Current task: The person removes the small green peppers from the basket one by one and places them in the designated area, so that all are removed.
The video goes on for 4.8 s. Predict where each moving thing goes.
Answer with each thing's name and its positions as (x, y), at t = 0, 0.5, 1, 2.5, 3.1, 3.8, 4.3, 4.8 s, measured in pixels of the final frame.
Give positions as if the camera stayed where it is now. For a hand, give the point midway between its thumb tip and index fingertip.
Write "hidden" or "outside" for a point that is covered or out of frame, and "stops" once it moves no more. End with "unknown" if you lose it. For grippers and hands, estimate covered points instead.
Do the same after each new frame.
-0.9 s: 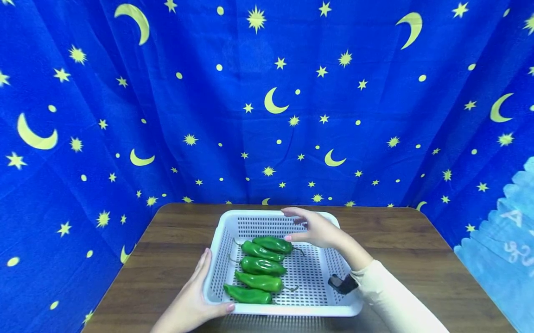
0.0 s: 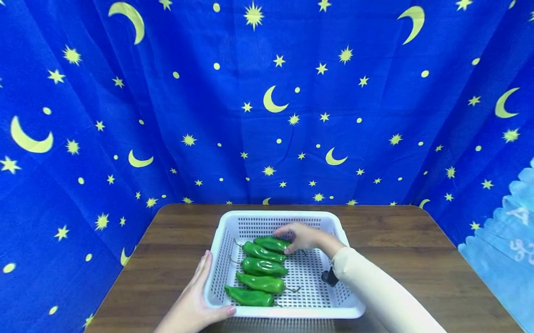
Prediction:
green pepper: (274, 244) (274, 245) (276, 243) (368, 226) (368, 245) stops
right hand: (277, 244) (277, 249) (279, 246) (372, 231) (371, 248) (372, 234) (326, 197) (275, 208)

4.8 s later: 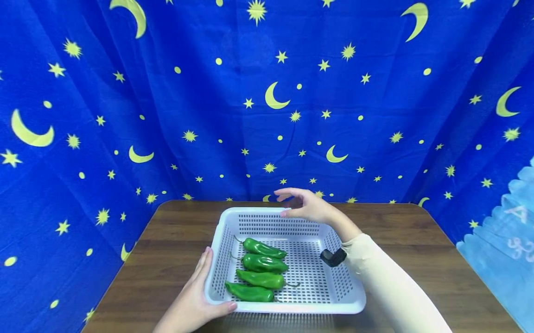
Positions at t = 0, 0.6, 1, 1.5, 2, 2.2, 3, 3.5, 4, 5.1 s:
green pepper: (264, 249) (264, 249) (262, 248) (263, 247) (263, 245) (267, 240) (312, 207) (355, 210) (389, 236) (393, 243)
right hand: (276, 205) (264, 238) (264, 250) (264, 250) (263, 249) (267, 243) (314, 210) (357, 214) (391, 242) (394, 241)

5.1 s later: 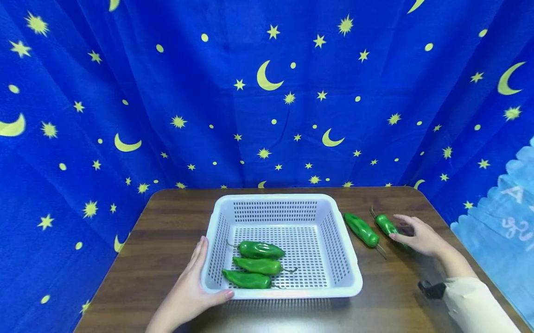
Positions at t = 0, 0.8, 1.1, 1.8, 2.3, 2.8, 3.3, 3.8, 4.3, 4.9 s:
green pepper: (390, 228) (376, 223) stops
green pepper: (260, 250) (260, 250) (260, 250) (258, 248) (258, 244) (276, 215) (326, 198) (376, 220) (393, 250) (392, 257)
right hand: (390, 226) (278, 209) (259, 227) (256, 248) (258, 245) (275, 217) (325, 198) (376, 219) (394, 247) (393, 253)

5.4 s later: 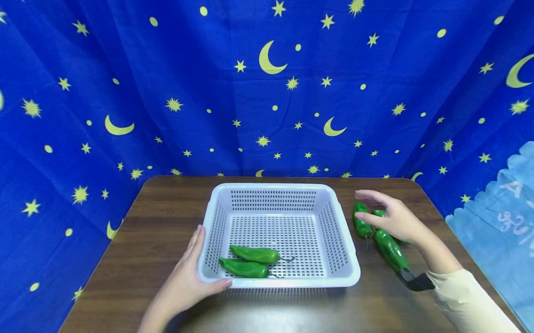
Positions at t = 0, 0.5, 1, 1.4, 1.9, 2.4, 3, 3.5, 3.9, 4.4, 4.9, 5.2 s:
light green pepper: (256, 254) (256, 254) (256, 254) (256, 253) (255, 253) (257, 238) (284, 203) (325, 193) (346, 192) (356, 202) (352, 217) (353, 223)
right hand: (354, 205) (276, 209) (256, 234) (255, 250) (257, 254) (259, 241) (284, 206) (324, 194) (344, 192) (352, 201) (344, 214) (341, 218)

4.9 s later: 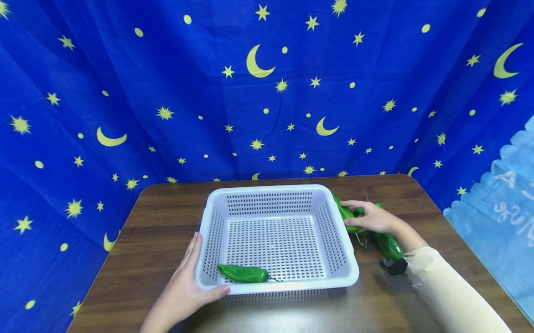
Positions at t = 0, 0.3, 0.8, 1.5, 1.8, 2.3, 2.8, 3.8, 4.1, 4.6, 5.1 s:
light green pepper: (346, 216) (347, 221) (348, 225) stops
green pepper: (244, 274) (244, 274) (244, 274) (244, 274) (244, 274) (244, 274) (243, 275) (254, 232) (273, 217) (320, 202) (365, 234)
right hand: (341, 213) (338, 218) (338, 218) (315, 184) (281, 196) (239, 246) (240, 274) (255, 235) (272, 220) (320, 205) (364, 232)

